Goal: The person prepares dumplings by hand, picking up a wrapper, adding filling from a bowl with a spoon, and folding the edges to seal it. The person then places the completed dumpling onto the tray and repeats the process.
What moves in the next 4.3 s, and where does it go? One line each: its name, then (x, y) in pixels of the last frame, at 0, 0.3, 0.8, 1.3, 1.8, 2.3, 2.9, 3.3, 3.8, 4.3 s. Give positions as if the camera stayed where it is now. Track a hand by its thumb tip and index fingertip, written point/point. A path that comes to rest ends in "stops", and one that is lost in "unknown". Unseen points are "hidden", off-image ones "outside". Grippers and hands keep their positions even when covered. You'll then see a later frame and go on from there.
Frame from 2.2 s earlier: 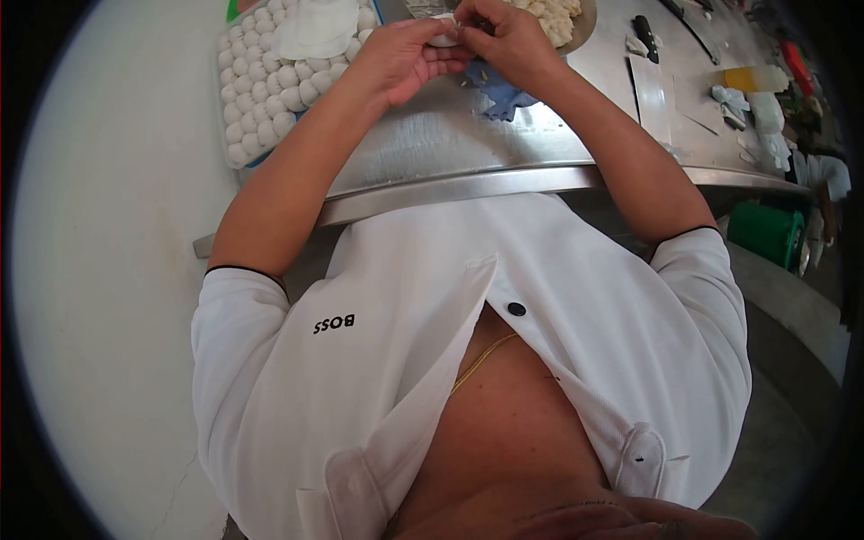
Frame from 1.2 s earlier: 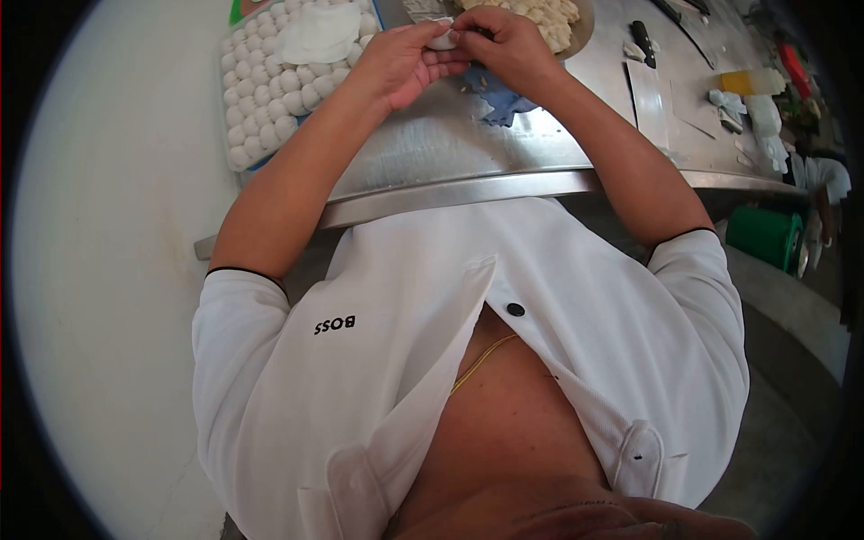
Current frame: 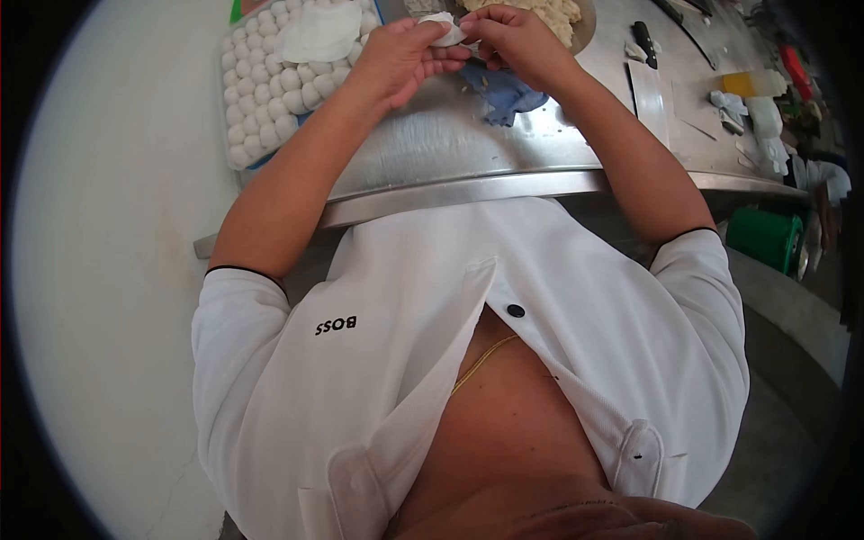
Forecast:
white dumpling: (443, 30) (438, 30) (443, 30) (443, 29) (447, 32) (445, 36) (446, 37) (429, 32) (346, 66) (358, 69)
left hand: (444, 22)/(453, 27) (440, 21)/(449, 26) (443, 17)/(456, 23) (437, 17)/(452, 23) (438, 17)/(451, 24) (430, 18)/(455, 27) (446, 26)/(457, 33) (344, 11)/(335, 28) (310, 94)/(303, 82) (340, 86)/(332, 75)
right hand: (468, 28)/(462, 31) (456, 32)/(453, 41) (463, 32)/(462, 43) (459, 30)/(458, 41) (468, 21)/(463, 31) (460, 30)/(460, 42) (452, 52)/(447, 20) (431, 37)/(431, 30) (347, 74)/(354, 64) (362, 72)/(372, 62)

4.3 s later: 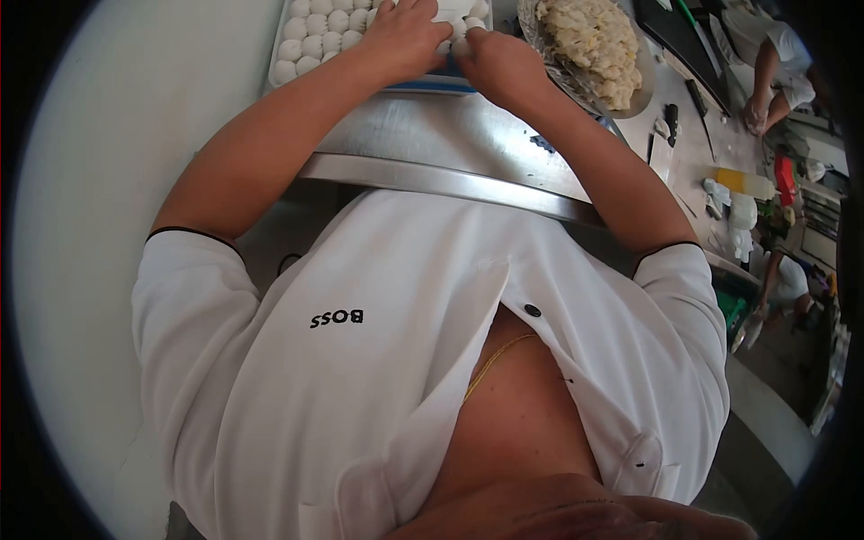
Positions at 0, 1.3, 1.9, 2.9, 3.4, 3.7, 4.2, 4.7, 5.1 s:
white dumpling wrapper with filling: hidden hidden hidden hidden outside outside (480, 46) (467, 25) (538, 40)
stack of white wrappers: (452, 8) outside outside outside outside outside stops
metal spoon: hidden hidden hidden hidden hidden hidden hidden (587, 91) (616, 119)
left hand: (441, 53)/(437, 38) outside outside outside (416, 18)/(409, 2) (418, 11)/outside (502, 18)/(518, 41) (463, 30)/(443, 14) (541, 30)/(526, 33)
right hand: (469, 52)/(478, 47) (447, 11)/(456, 2) outside outside outside outside (520, 88)/(507, 82) (610, 121)/(604, 108) (648, 154)/(640, 138)

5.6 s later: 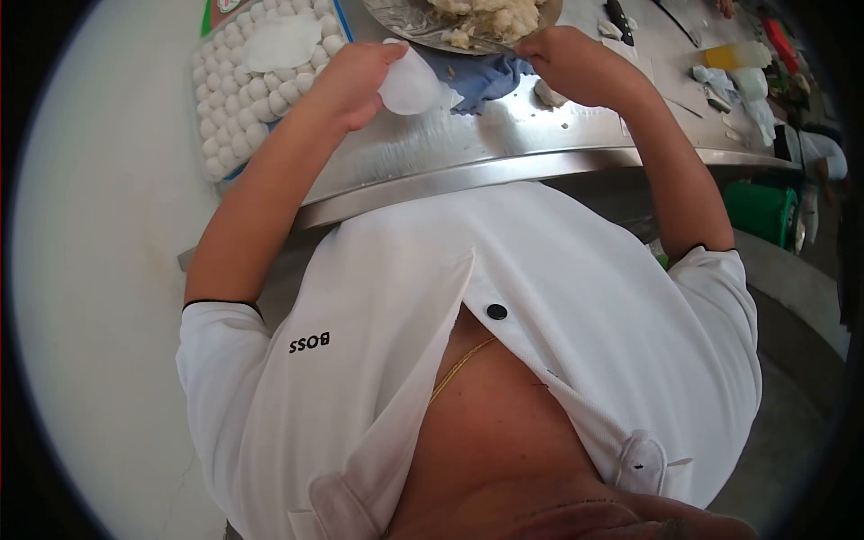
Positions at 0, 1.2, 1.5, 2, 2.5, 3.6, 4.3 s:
white dumpling wrapper with filling: (409, 81) (365, 44) (389, 50) (368, 73) (372, 90) (388, 85) (402, 86)
metal spoon: (489, 45) (463, 30) (459, 44) (556, 96) stops
left hand: (404, 40)/(412, 50) (318, 16)/(369, 4) (327, 13)/(390, 2) (328, 46)/(360, 30) (374, 85)/(383, 67) (396, 74)/(399, 66) (400, 79)/(407, 72)
right hand: (535, 55)/(521, 49) (545, 71)/(528, 51) (497, 60)/(501, 44) (405, 87)/(414, 75) (412, 82)/(413, 80) (416, 80)/(423, 80) (418, 74)/(418, 73)

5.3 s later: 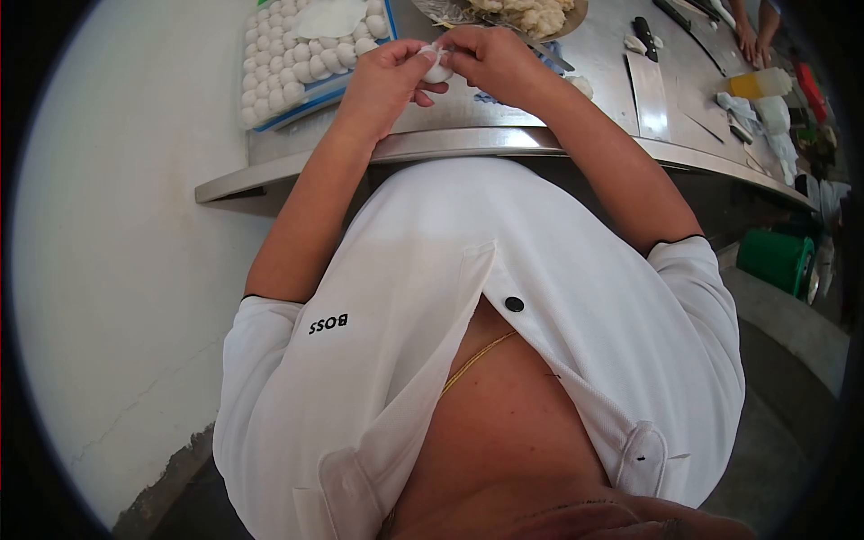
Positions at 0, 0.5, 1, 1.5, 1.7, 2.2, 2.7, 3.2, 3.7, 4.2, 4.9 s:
white dumpling wrapper with filling: (436, 63) (438, 65) (438, 65) (441, 60) (433, 57) (427, 65) (434, 52) (431, 56) (424, 56) (424, 47) (362, 23)
left hand: (434, 50)/(438, 50) (438, 50)/(437, 52) (437, 50)/(438, 50) (436, 46)/(436, 43) (418, 39)/(444, 47) (413, 41)/(438, 51) (423, 37)/(431, 33) (410, 40)/(434, 45) (407, 38)/(426, 45) (366, 40)/(357, 37) (363, 51)/(354, 41)
right hand: (446, 50)/(446, 47) (448, 53)/(449, 53) (449, 51)/(449, 48) (450, 50)/(452, 47) (447, 46)/(445, 46) (440, 57)/(439, 59) (450, 37)/(450, 51) (446, 39)/(445, 47) (440, 45)/(444, 49) (430, 47)/(430, 31) (369, 27)/(385, 26)

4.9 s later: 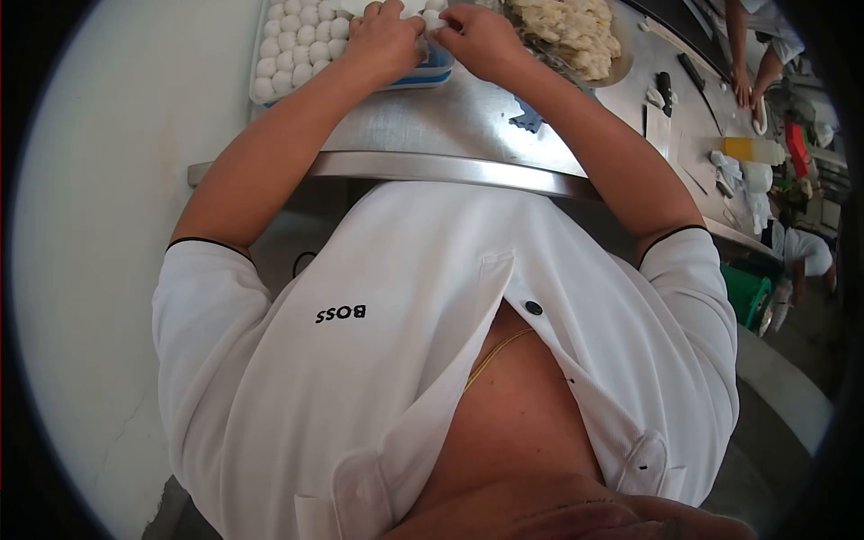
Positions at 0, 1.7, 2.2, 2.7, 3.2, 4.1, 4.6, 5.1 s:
stack of white wrappers: (367, 5) hidden hidden hidden outside outside hidden hidden

